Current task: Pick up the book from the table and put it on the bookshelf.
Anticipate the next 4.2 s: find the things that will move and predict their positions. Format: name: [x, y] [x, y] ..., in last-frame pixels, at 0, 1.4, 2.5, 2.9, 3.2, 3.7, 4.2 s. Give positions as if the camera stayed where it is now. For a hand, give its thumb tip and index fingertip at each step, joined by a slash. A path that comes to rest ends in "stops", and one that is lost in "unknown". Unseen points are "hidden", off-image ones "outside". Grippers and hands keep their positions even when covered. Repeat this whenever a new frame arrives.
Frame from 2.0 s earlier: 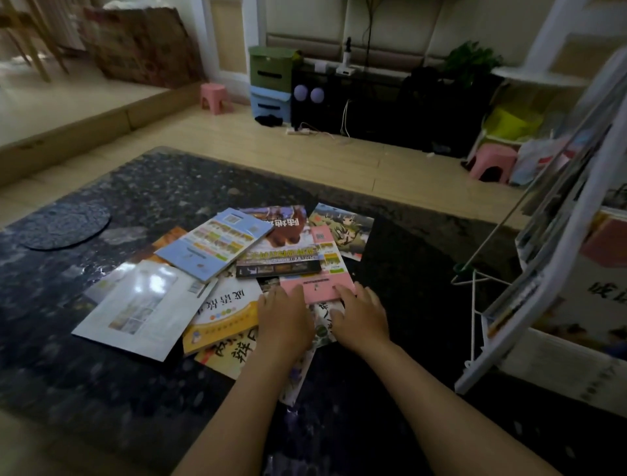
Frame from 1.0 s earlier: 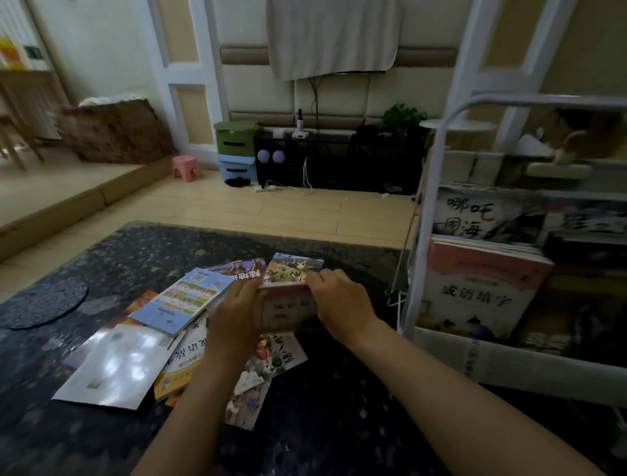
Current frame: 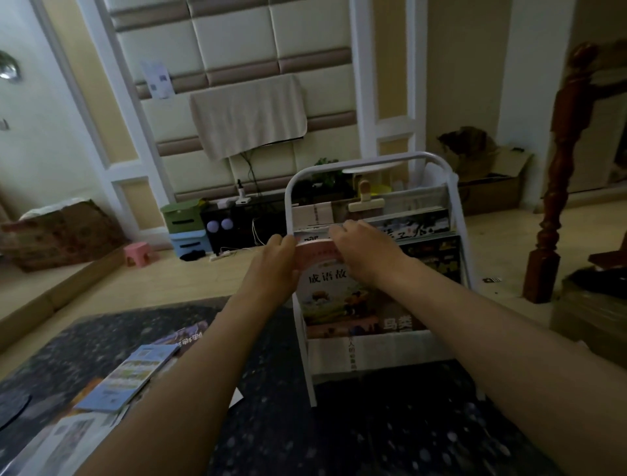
pink idiom story book: [331, 289] [333, 311] [324, 310] [339, 305] stops
Zhu Bajie picture book: [235, 397] [235, 397] [235, 397] [235, 397] [235, 397] [190, 402] [208, 369]
left hand: [302, 266]/[296, 248] [320, 302]/[311, 255] [306, 303]/[299, 251] [185, 383]/[177, 342] [160, 448]/[152, 417] [189, 452]/[173, 438] [206, 397]/[202, 382]
right hand: [346, 251]/[336, 234] [338, 281]/[339, 260] [321, 293]/[320, 255] [209, 347]/[208, 319] [187, 414]/[202, 382] [212, 407]/[235, 395] [236, 351]/[237, 347]

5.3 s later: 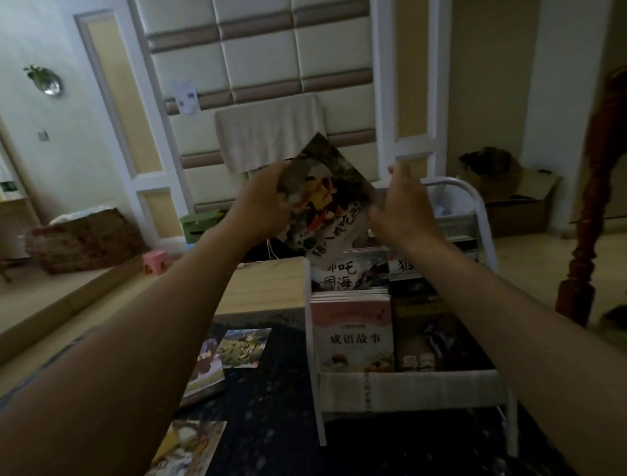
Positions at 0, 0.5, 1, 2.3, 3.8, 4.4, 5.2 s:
Zhu Bajie picture book: [322, 201] [352, 246] [354, 273] [335, 270] stops
yellow Two Children Debate the Sun picture book: [186, 449] [186, 449] [186, 449] [186, 449] [173, 473] [203, 439] [320, 255]
left hand: [303, 195]/[305, 174] [338, 232]/[348, 214] [333, 270]/[339, 254] [168, 339]/[177, 311] [146, 474]/outside [168, 433]/[167, 436] [299, 238]/[294, 217]
right hand: [364, 198]/[388, 166] [379, 228]/[367, 207] [377, 253]/[372, 249] [207, 315]/[214, 303] [201, 450]/[214, 433] [253, 433]/[242, 431] [348, 242]/[354, 179]

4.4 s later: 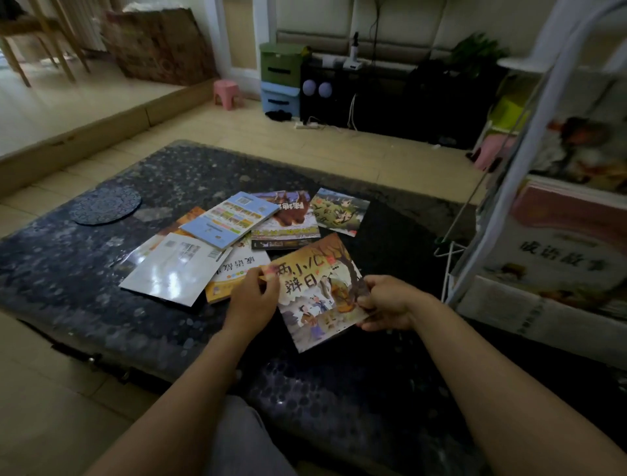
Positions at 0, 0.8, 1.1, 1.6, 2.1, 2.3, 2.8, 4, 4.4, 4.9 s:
yellow Two Children Debate the Sun picture book: [318, 292] [586, 118] outside outside outside outside outside outside stops
left hand: [278, 271]/[274, 272] outside outside outside outside outside outside [288, 177]/[285, 152] [231, 285]/[231, 267] [219, 278]/[195, 259]
right hand: [364, 303]/[352, 296] outside outside outside outside outside outside [342, 186]/[341, 159] [257, 281]/[261, 265] [257, 280]/[256, 271]

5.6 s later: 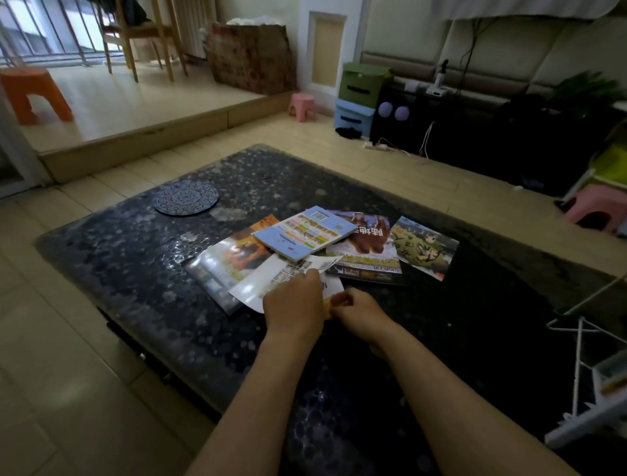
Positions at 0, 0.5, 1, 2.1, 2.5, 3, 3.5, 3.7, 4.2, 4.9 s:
Nuwa picture book with white back: [279, 280] [352, 232] [519, 185] outside outside outside outside stops
orange and white idiom story book: [331, 290] [331, 305] [331, 305] [331, 305] [331, 305] [331, 305] [331, 305] [331, 305] [319, 293] [337, 291]
left hand: [311, 289]/[314, 282] [304, 234]/[316, 229] [409, 224]/[396, 197] outside outside outside outside [485, 240]/[473, 217] [314, 316]/[305, 295] [306, 300]/[297, 288]
right hand: [334, 307]/[332, 303] [343, 268]/[352, 266] [545, 195]/[556, 164] outside outside outside outside [595, 253]/[585, 223] [354, 320]/[362, 316] [359, 306]/[363, 307]

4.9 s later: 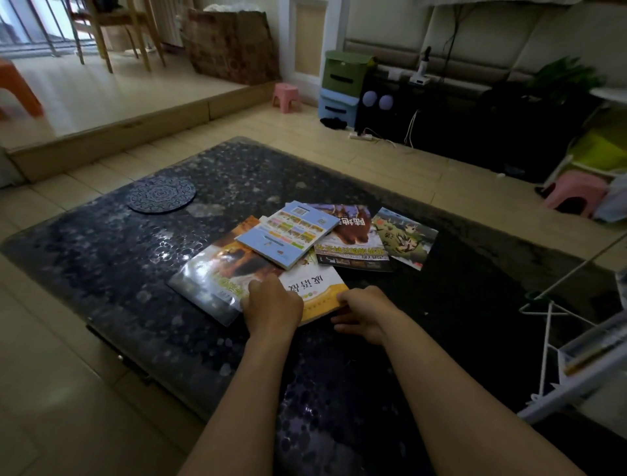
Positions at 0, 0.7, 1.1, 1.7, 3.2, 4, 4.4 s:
orange and white idiom story book: [312, 286] [351, 296] [434, 324] outside outside outside outside
left hand: [284, 295]/[275, 283] [306, 288]/[305, 296] [408, 301]/[403, 255] outside outside [521, 330]/[500, 286] [318, 308]/[315, 289]
right hand: [337, 299]/[343, 299] [374, 325]/[361, 309] [456, 304]/[459, 314] outside outside outside [374, 313]/[367, 306]

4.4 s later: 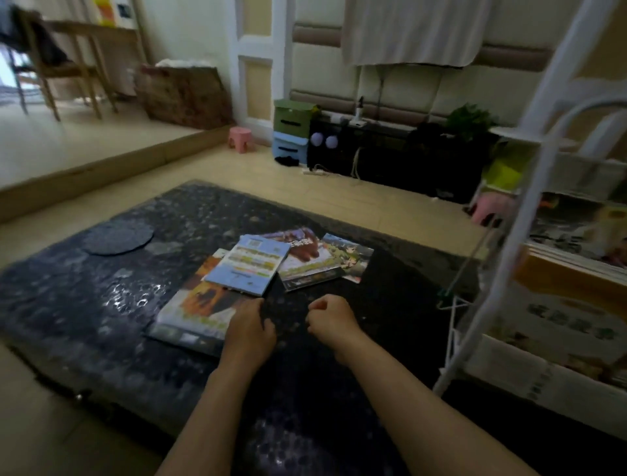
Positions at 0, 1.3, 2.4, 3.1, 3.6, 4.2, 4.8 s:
blue idiom story book: [248, 264] [252, 259] [337, 312] [438, 295] outside outside [626, 350]
left hand: [268, 320]/[266, 306] [244, 303]/[241, 285] [316, 282]/[317, 280] [418, 280]/[423, 263] [585, 291]/[557, 247] [588, 345]/[508, 252] [575, 349]/[499, 249]
right hand: [313, 318]/[307, 313] [270, 276]/[267, 271] [372, 286]/[377, 268] [515, 265]/[539, 224] outside outside outside

